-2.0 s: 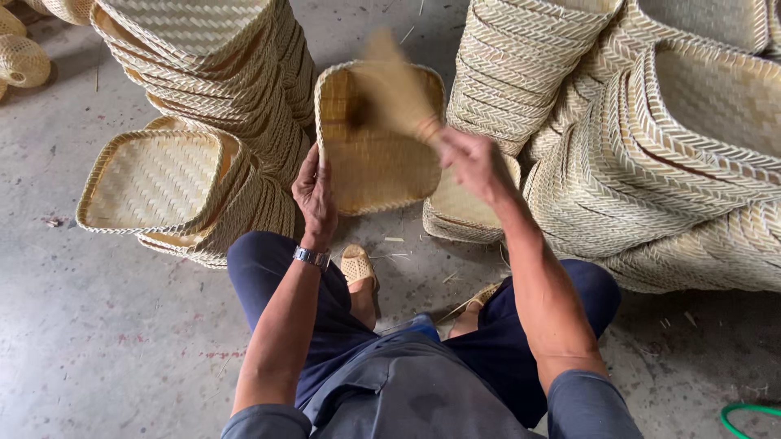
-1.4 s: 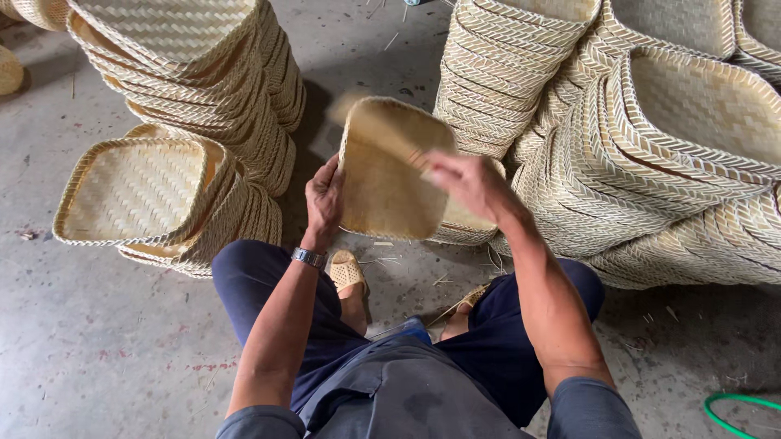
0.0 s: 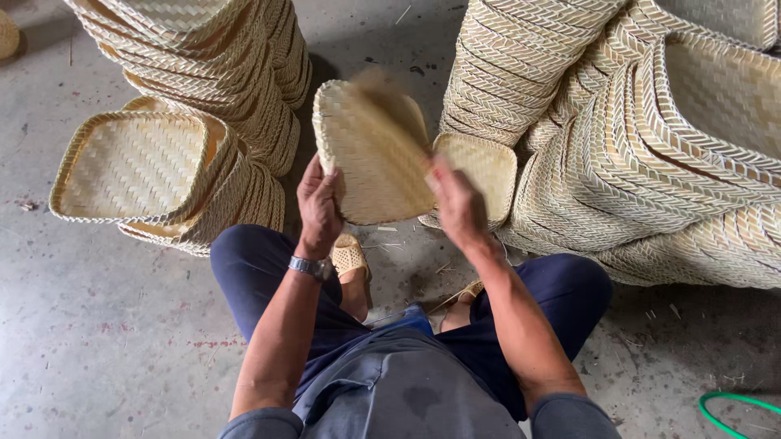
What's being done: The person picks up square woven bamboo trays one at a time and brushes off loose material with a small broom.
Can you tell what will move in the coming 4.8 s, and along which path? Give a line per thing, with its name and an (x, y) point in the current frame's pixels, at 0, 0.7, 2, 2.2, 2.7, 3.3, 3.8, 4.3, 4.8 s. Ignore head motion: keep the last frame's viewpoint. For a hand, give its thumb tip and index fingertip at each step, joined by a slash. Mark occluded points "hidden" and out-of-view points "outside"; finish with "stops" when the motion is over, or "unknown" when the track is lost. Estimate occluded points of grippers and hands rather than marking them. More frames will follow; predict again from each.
small straw hand broom: (397, 128) (450, 164) (361, 177) (438, 155) (517, 129) (448, 182) (446, 179) (439, 178) (448, 175)
square woven bamboo tray: (373, 155) (357, 161) (325, 121) (338, 124) (400, 170) (472, 176) stops
left hand: (331, 168)/(325, 145) (311, 172)/(319, 142) (309, 150)/(300, 133) (317, 149)/(310, 134) (397, 215)/(403, 208) (449, 224)/(452, 222) (446, 232)/(454, 221) (435, 212)/(429, 201) (409, 186)/(395, 169)
right hand: (442, 174)/(439, 157) (492, 169)/(490, 166) (422, 212)/(408, 220) (453, 186)/(448, 184) (514, 194)/(519, 197) (474, 232)/(486, 224) (474, 230)/(484, 213) (467, 228)/(479, 211) (468, 223)/(481, 222)

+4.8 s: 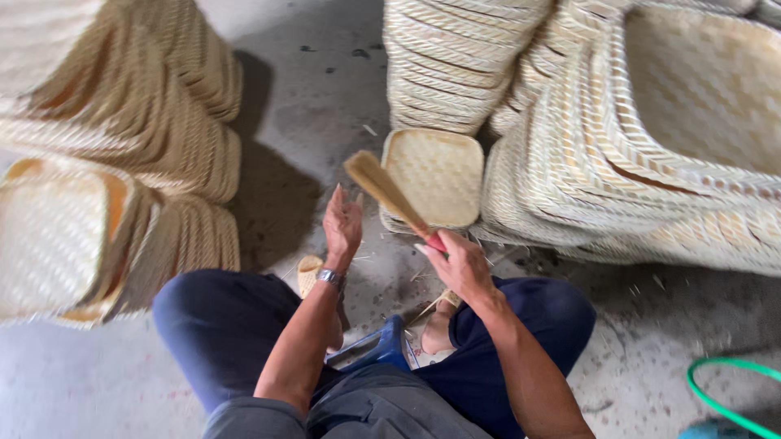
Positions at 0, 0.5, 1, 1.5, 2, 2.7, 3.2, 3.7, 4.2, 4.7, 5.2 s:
small straw hand broom: (390, 198) (378, 218) (378, 226) (297, 209) (293, 213) (286, 258) (327, 177) (442, 124) (343, 192) (409, 173) (403, 134)
square woven bamboo tray: (46, 244) (46, 244) (46, 260) (17, 232) (211, 173) (303, 188) (318, 217) (338, 223) (310, 224) (283, 237) (291, 231)
left hand: (358, 204)/(340, 187) (21, 317)/outside (44, 311)/(31, 319) outside (170, 242)/(151, 217) (247, 229)/(243, 208) (257, 223)/(258, 206) (271, 220)/(244, 196) (299, 226)/(295, 205) (265, 258)/(267, 222) (252, 241)/(253, 207)
right hand: (421, 249)/(437, 244) (407, 257)/(418, 246) (408, 261)/(421, 250) (348, 275)/(343, 246) (340, 259)/(335, 245) (351, 276)/(349, 269) (386, 242)/(383, 215) (405, 217)/(409, 198) (365, 268)/(373, 238) (428, 206)/(427, 198) (425, 197)/(421, 180)

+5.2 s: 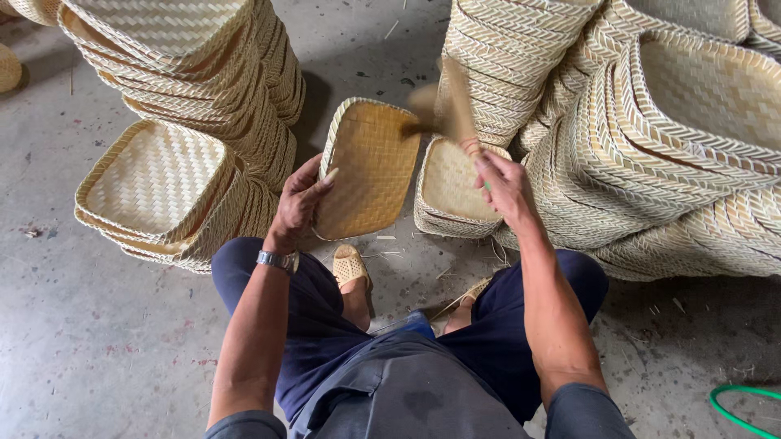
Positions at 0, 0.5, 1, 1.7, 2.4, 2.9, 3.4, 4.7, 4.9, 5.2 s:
small straw hand broom: (461, 112) (352, 208) (431, 162) (489, 139) (441, 172) (439, 170) (433, 172) (437, 189) (438, 187) (443, 165)
square woven bamboo tray: (367, 168) (339, 139) (358, 153) (367, 153) (472, 173) stops
square woven bamboo tray: (153, 179) (153, 179) (153, 179) (153, 179) (153, 179) (153, 179) (153, 179) (190, 168) (174, 156) (214, 104)
left hand: (332, 176)/(335, 152) (313, 165)/(309, 144) (317, 165)/(317, 147) (384, 202)/(385, 195) (445, 229)/(448, 222) (445, 236)/(455, 220) (413, 205)/(404, 193) (162, 215)/(159, 217) (151, 210)/(149, 208) (201, 191)/(173, 180)
right hand: (473, 165)/(469, 155) (409, 237)/(395, 228) (452, 186)/(447, 197) (508, 191)/(510, 186) (473, 220)/(482, 200) (472, 220)/(484, 199) (464, 218)/(470, 207) (455, 211)/(463, 206) (458, 211)/(466, 205) (456, 195)/(461, 181)

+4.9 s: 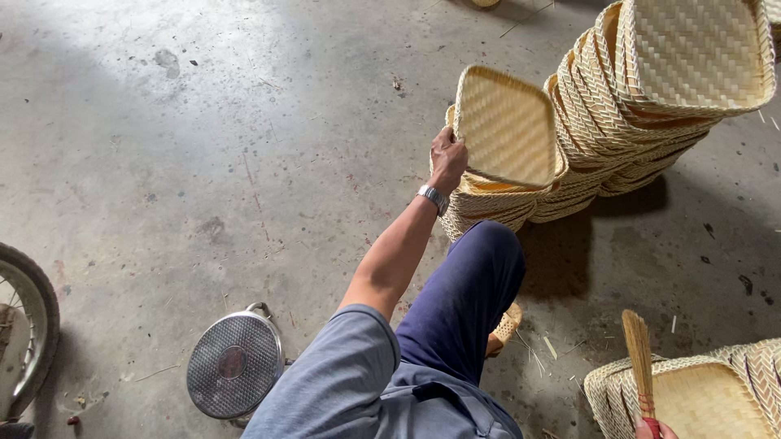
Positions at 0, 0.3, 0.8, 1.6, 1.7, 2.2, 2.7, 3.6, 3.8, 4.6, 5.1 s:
small straw hand broom: (639, 363) (683, 363) (640, 279) outside (695, 307) (622, 283) (647, 308) (650, 328) (732, 356) (678, 313) (718, 357)
square woven bamboo tray: (505, 127) (589, 133) (647, 201) (658, 273) (660, 264) (667, 312) (649, 327) (627, 305) (631, 327) (652, 309) (652, 272)
left hand: (460, 142)/(458, 139) (515, 171)/(507, 146) (545, 224)/(552, 196) (575, 259)/(589, 236) (576, 261)/(589, 238) (578, 288)/(591, 275) (596, 285)/(611, 272) (627, 339)/(635, 320) (614, 314)/(632, 300) (618, 275)/(637, 265) (613, 234)/(630, 210)
right hand: (632, 401)/(644, 406) (664, 397)/(679, 393) (640, 349)/(640, 340) (737, 387)/(739, 375) (681, 376)/(676, 362) (628, 360)/(615, 346) (680, 397)/(680, 379) (612, 386)/(627, 386) (668, 413)/(688, 406) (683, 403)/(658, 380) (720, 426)/(707, 412)

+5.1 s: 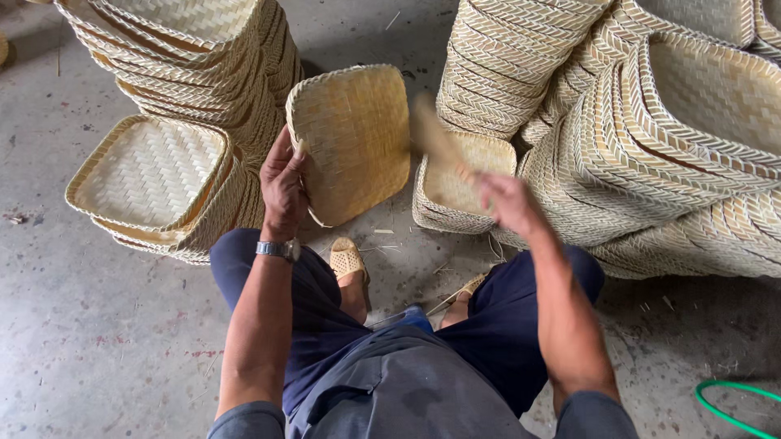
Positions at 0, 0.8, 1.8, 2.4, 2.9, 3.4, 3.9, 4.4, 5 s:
small straw hand broom: (439, 144) (515, 136) (445, 161) (447, 160) (438, 162) (424, 175) (405, 197) (404, 200) (390, 127)
square woven bamboo tray: (350, 143) (397, 153) (470, 172) stops
square woven bamboo tray: (148, 172) (148, 172) (148, 172) (148, 172) (148, 172) (148, 172) (153, 171) (108, 176) (278, 121)
left hand: (299, 148)/(291, 119) (402, 201)/(409, 193) (459, 234)/(464, 226) (443, 221)/(443, 205) (421, 206)/(414, 189) (227, 182)/(205, 171) (157, 216)/(136, 230) (110, 232)/(99, 229) (246, 195)/(223, 173)
right hand: (476, 182)/(470, 177) (526, 198)/(518, 187) (481, 219)/(490, 198) (480, 217)/(488, 192) (469, 216)/(476, 193) (455, 218)/(458, 204) (436, 226)/(440, 213) (432, 229)/(438, 214) (421, 177)/(417, 167)

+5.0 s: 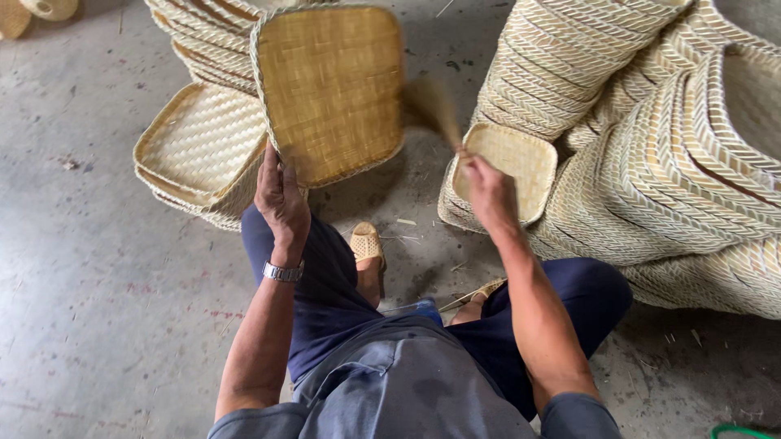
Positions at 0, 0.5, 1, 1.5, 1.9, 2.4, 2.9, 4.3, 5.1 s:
small straw hand broom: (439, 116) (494, 101) (482, 166) (487, 190) (507, 104) (534, 132) (558, 119) (587, 134) (572, 136)
square woven bamboo tray: (330, 95) (397, 126) (414, 135) (416, 137) (441, 168) (443, 184) (441, 161) (438, 156) (426, 162)
left hand: (288, 165)/(269, 140) (347, 175)/(339, 147) (359, 171)/(355, 145) (358, 166)/(357, 141) (377, 170)/(383, 150) (406, 173)/(401, 151) (443, 194)/(425, 182) (411, 175)/(410, 167) (421, 172)/(421, 173)
right hand: (463, 171)/(459, 161) (495, 165)/(490, 154) (503, 187)/(501, 196) (505, 206)/(504, 218) (508, 189)/(520, 175) (495, 198)/(503, 190) (500, 193)/(508, 186) (505, 198)/(513, 190) (495, 204)/(503, 197)

